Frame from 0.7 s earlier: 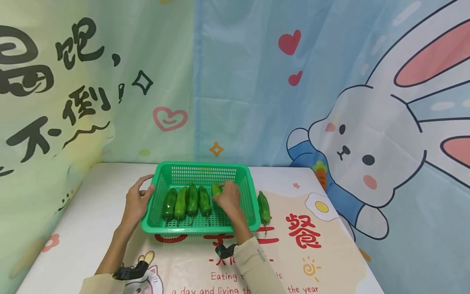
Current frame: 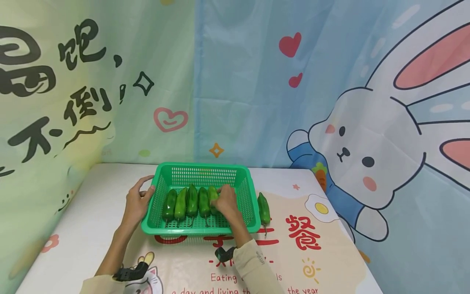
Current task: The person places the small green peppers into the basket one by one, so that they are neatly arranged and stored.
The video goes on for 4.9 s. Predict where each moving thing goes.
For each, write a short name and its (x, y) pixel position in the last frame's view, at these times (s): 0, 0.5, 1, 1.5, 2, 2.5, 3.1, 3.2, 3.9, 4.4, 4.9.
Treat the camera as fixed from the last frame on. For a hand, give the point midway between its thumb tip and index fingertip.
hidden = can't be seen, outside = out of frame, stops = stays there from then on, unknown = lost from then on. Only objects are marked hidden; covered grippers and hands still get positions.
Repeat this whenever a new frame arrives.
right hand: (221, 194) (224, 194) (229, 189) (242, 183) (260, 184) (277, 190) (274, 202) (274, 203) (269, 204) stops

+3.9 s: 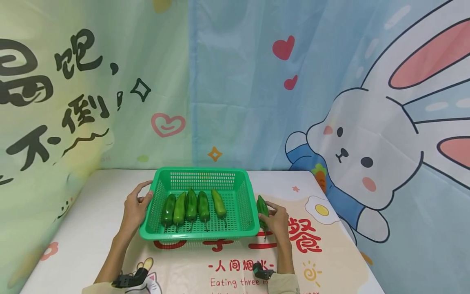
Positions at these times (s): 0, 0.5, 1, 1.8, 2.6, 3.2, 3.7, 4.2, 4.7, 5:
dark green pepper: (262, 212) (262, 211) (262, 210) (266, 203) (263, 197) (250, 193) (239, 192) (234, 193) (231, 195) (230, 197)
right hand: (269, 206) (268, 207) (268, 205) (272, 198) (269, 192) (257, 189) (246, 188) (240, 188) (237, 189) (235, 192)

